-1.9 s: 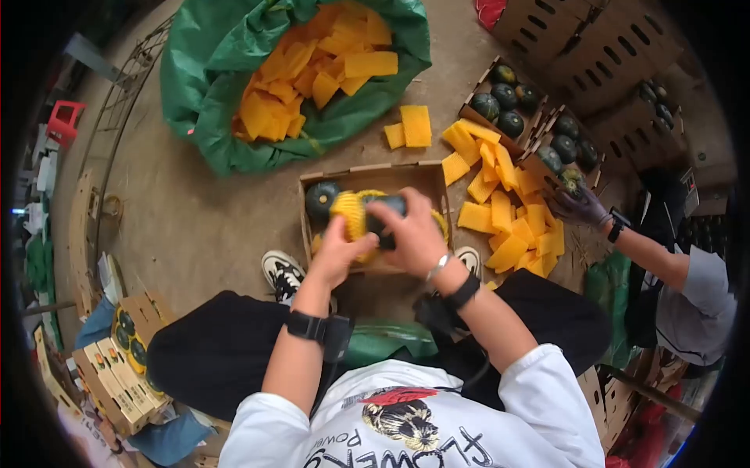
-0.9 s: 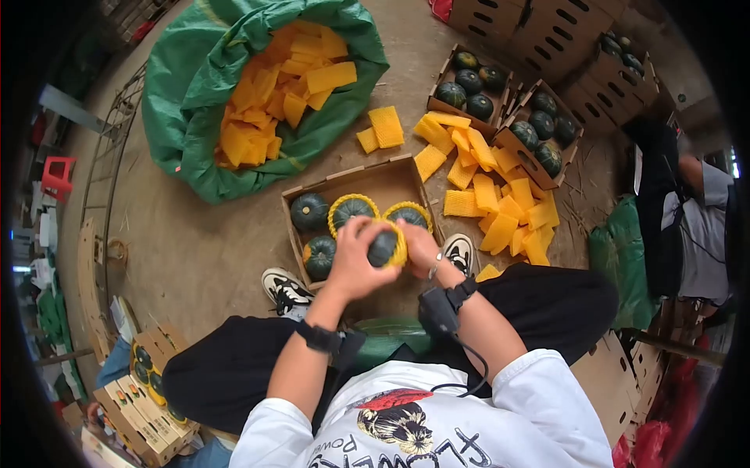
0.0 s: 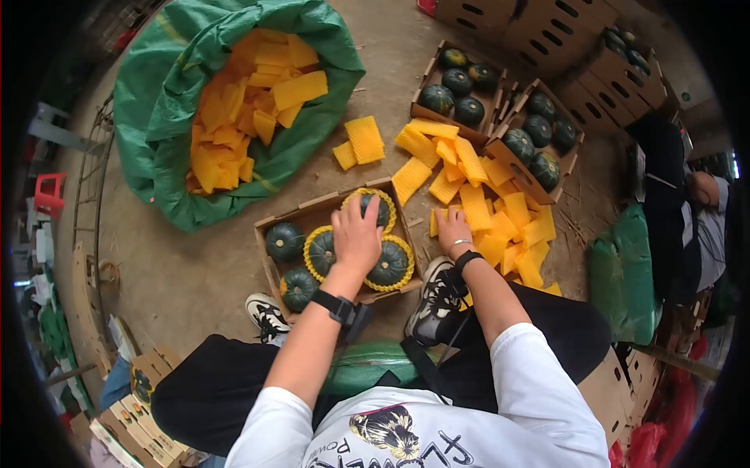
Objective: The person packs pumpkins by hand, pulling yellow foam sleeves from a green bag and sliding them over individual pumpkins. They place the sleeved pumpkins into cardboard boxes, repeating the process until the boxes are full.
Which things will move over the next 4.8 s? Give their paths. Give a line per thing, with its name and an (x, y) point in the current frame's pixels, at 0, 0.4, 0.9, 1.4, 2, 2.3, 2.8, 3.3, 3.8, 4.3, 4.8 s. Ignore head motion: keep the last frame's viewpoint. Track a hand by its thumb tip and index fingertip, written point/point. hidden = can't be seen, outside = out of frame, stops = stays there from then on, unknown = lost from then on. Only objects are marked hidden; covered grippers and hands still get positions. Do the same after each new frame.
dark green pumpkin: (284, 241) (284, 241) (284, 241) (288, 239) (281, 300) (298, 319) (305, 317) (292, 240) (286, 243) stops
yellow foam net sleeve: (444, 220) (421, 234) (336, 353) (261, 286) (229, 319) (264, 325) (315, 319) (301, 238) (286, 242) stops
yellow foam net sleeve: hidden hidden hidden hidden hidden hidden hidden hidden (486, 247) (338, 371) (327, 342)
left hand: (379, 230)/(379, 197) (345, 241)/(337, 208) (329, 365)/(330, 348) (269, 294)/(263, 292) (256, 342)/(231, 296) (253, 359)/(267, 325) (324, 356)/(281, 301) (305, 258)/(299, 227) (306, 280)/(292, 256) (344, 365)/(342, 329) (304, 342)/(295, 343)
right hand: (443, 226)/(439, 210) (429, 217)/(428, 197) (336, 332)/(327, 317) (292, 258)/(286, 240) (264, 269)/(265, 267) (299, 278)/(296, 286) (308, 288)/(290, 296) (312, 262)/(316, 240) (479, 246)/(492, 227) (346, 362)/(351, 335) (361, 330)/(362, 324)

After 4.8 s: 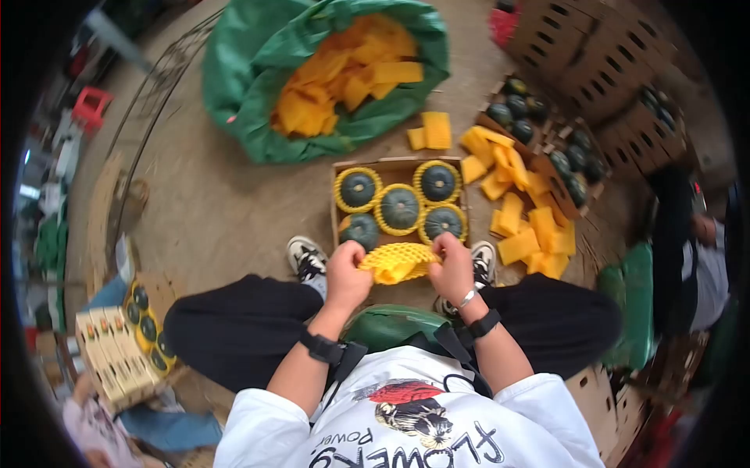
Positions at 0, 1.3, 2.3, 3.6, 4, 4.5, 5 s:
green pumpkin with orange patch: (359, 232) (382, 262) (351, 234) (374, 233) (370, 229) stops
yellow foam net sleeve: (397, 262) (373, 238) (362, 230) (385, 235) (373, 227) stops
yellow foam net sleeve: hidden hidden hidden (515, 219) (423, 279) (396, 263) (409, 241)
left hand: (369, 263)/(361, 261) (369, 270)/(374, 242) (366, 249)/(350, 211) (386, 229)/(386, 207) (414, 283)/(415, 270) (403, 251)/(403, 240) (407, 245)/(400, 242)
right hand: (426, 261)/(431, 253) (404, 231)/(400, 230) (378, 222)/(375, 215) (521, 215)/(525, 204) (437, 259)/(433, 247) (418, 250)/(414, 234) (461, 204)/(457, 197)

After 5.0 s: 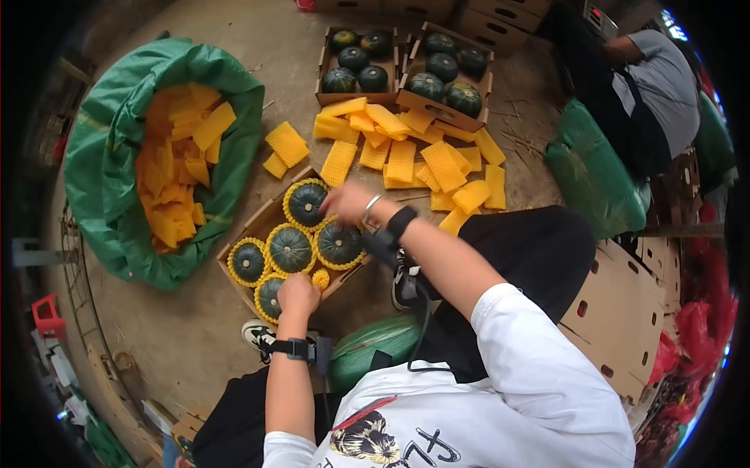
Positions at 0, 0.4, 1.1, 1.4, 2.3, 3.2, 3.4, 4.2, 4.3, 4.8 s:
yellow foam net sleeve: hidden (419, 142) (284, 294) (267, 276) (268, 220) (267, 218) (267, 218) hidden hidden hidden
open cardboard box: (445, 77) (445, 77) (445, 77) (445, 77) (445, 76) (416, 140) (398, 131) (288, 253) (292, 258) (292, 261)
dark green pumpkin: (441, 67) (441, 67) (441, 67) (441, 67) (441, 67) (426, 124) (412, 122) (283, 254) (290, 257) (283, 267)
mottled green pumpkin: (462, 99) (462, 99) (462, 99) (462, 99) (462, 99) (415, 162) (396, 161) (277, 303) (280, 304) (274, 315)
striped green pumpkin: (424, 87) (424, 87) (424, 87) (424, 87) (424, 87) (382, 125) (364, 113) (238, 271) (241, 270) (242, 279)
dark green pumpkin: (471, 61) (471, 61) (471, 61) (471, 61) (471, 61) (465, 143) (447, 147) (336, 253) (342, 258) (336, 259)
green pumpkin with yellow patch: (439, 44) (439, 44) (439, 44) (439, 44) (439, 44) (445, 107) (431, 106) (309, 210) (319, 213) (312, 213)
yellow foam net sleeve: hidden hidden hidden hidden hidden hidden hidden hidden (417, 138) (336, 197)
left hand: (319, 285)/(312, 286) (293, 285)/(285, 276) (275, 301)/(270, 291) (266, 278)/(257, 261) (266, 243)/(262, 229) (392, 174)/(359, 144) (355, 179)/(334, 140) (263, 329)/(239, 300) (262, 331)/(239, 300) (265, 339)/(226, 323)
right hand: (342, 210)/(336, 204) (414, 152)/(417, 132) (299, 289)/(290, 274) (274, 277)/(275, 262) (431, 110)/(432, 105) (456, 107)/(460, 106) (443, 117)/(456, 125) (391, 125)/(392, 122) (414, 144)/(416, 142) (319, 184)/(308, 171)

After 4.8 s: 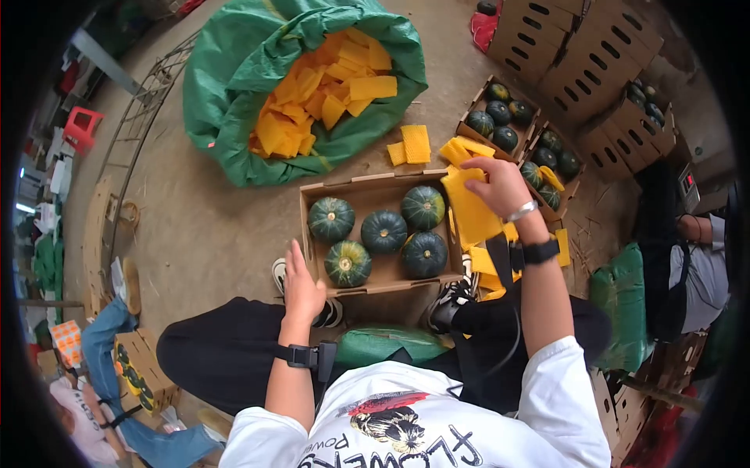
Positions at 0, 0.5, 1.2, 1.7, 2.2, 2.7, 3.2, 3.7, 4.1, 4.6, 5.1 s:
dark green pumpkin: (383, 232) (383, 232) (370, 228) (376, 300) (382, 279) (385, 225) (377, 225) stops
mottled green pumpkin: (347, 263) (347, 263) (347, 263) (347, 263) (347, 263) (347, 263) (347, 263) (347, 263) (336, 264) (367, 280) (370, 312)
yellow foam net sleeve: (471, 207) (405, 320) (304, 243) (351, 275) (403, 275) (389, 221) (377, 225) stops
yellow foam net sleeve: hidden hidden hidden hidden hidden (497, 258) (410, 339) (391, 322) (277, 265) (302, 283) (340, 297)
left hand: (320, 279)/(298, 243) (384, 335)/(388, 321) (331, 263)/(324, 239) (343, 314)/(372, 276) (392, 307)/(387, 252) (395, 253)/(398, 211) (410, 312)/(408, 276) (376, 323)/(376, 307) (276, 261)/(284, 257) (313, 300)/(315, 264) (344, 327)/(361, 291)
right hand: (469, 190)/(464, 176) (405, 303)/(395, 295) (372, 254)/(354, 221) (391, 262)/(380, 259) (413, 243)/(386, 243) (480, 254)/(480, 251) (415, 296)/(412, 282) (402, 318)/(392, 304) (325, 284)/(325, 259) (377, 259)/(363, 245) (383, 273)/(375, 281)

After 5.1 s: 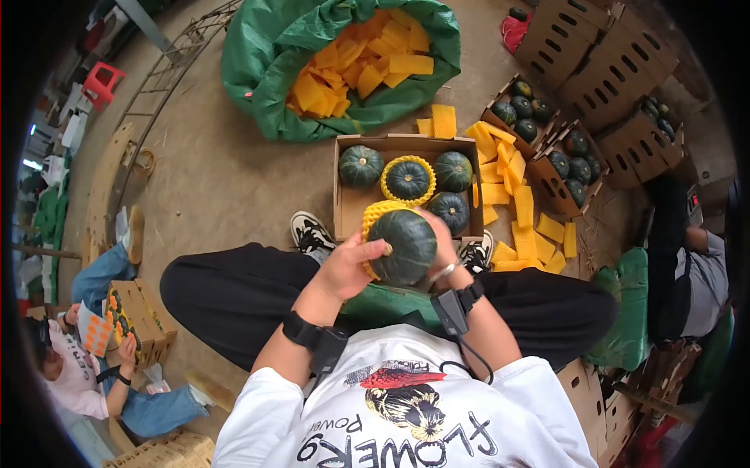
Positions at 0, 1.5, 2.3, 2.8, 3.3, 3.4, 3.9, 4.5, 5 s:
mottled green pumpkin: (401, 247) (370, 207) stops
striped green pumpkin: (360, 166) (360, 166) (360, 166) (360, 166) (347, 167) (347, 180) (361, 209) (355, 150) (370, 157)
yellow foam net sleeve: (377, 222) (375, 203) (369, 212) stops
yellow foam net sleeve: hidden (495, 145) (388, 253) (357, 202) (313, 171) (318, 175) (351, 185) (367, 147) (378, 152)
left hand: (384, 244)/(398, 219) (383, 217)/(373, 185) (405, 235)/(403, 211) (354, 197)/(354, 192) (335, 178)/(323, 162) (347, 187)/(329, 165) (355, 226)/(344, 185) (373, 173)/(360, 131) (377, 177)/(381, 145)
right hand: (417, 211)/(408, 218) (477, 151)/(475, 146) (410, 233)/(406, 221) (369, 196)/(367, 185) (364, 157)/(355, 139) (364, 161)/(357, 150) (390, 178)/(390, 182) (371, 176)/(371, 173) (376, 200)/(378, 189)

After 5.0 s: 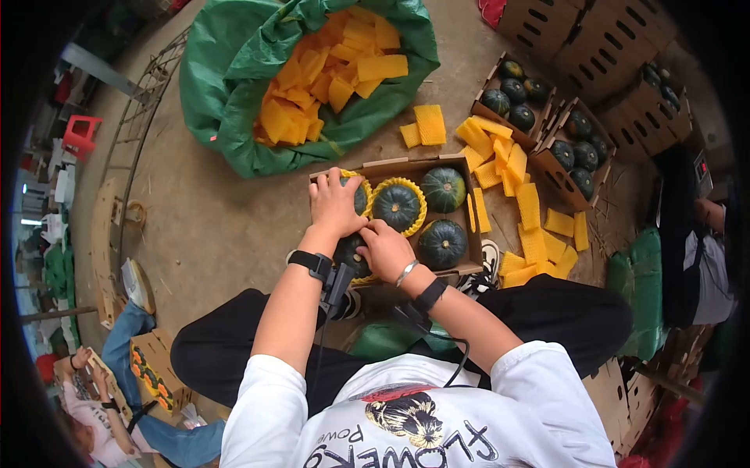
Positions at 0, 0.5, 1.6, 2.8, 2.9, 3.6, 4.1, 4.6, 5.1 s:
dark green pumpkin: (442, 243) (442, 243) (442, 243) (442, 243) (442, 243) (442, 243) (442, 243) (419, 252) (410, 298)
yellow foam net sleeve: (357, 190) (355, 193) (340, 201) stops
yellow foam net sleeve: hidden hidden hidden (488, 184) (494, 176) (399, 351) (412, 298) (390, 256) (411, 265)
left hand: (361, 217)/(359, 180) (366, 217)/(368, 179) (393, 226)/(380, 189) (412, 204)/(401, 176) (409, 211)/(390, 177) (403, 328)/(404, 315) (397, 309)/(399, 286) (411, 289)/(398, 251) (400, 320)/(401, 271)
right hand: (363, 248)/(363, 234) (376, 216)/(377, 182) (399, 193)/(404, 179) (492, 186)/(494, 163) (500, 172)/(503, 151) (417, 334)/(412, 325) (437, 292)/(443, 285) (418, 265)/(428, 233) (441, 257)/(432, 250)

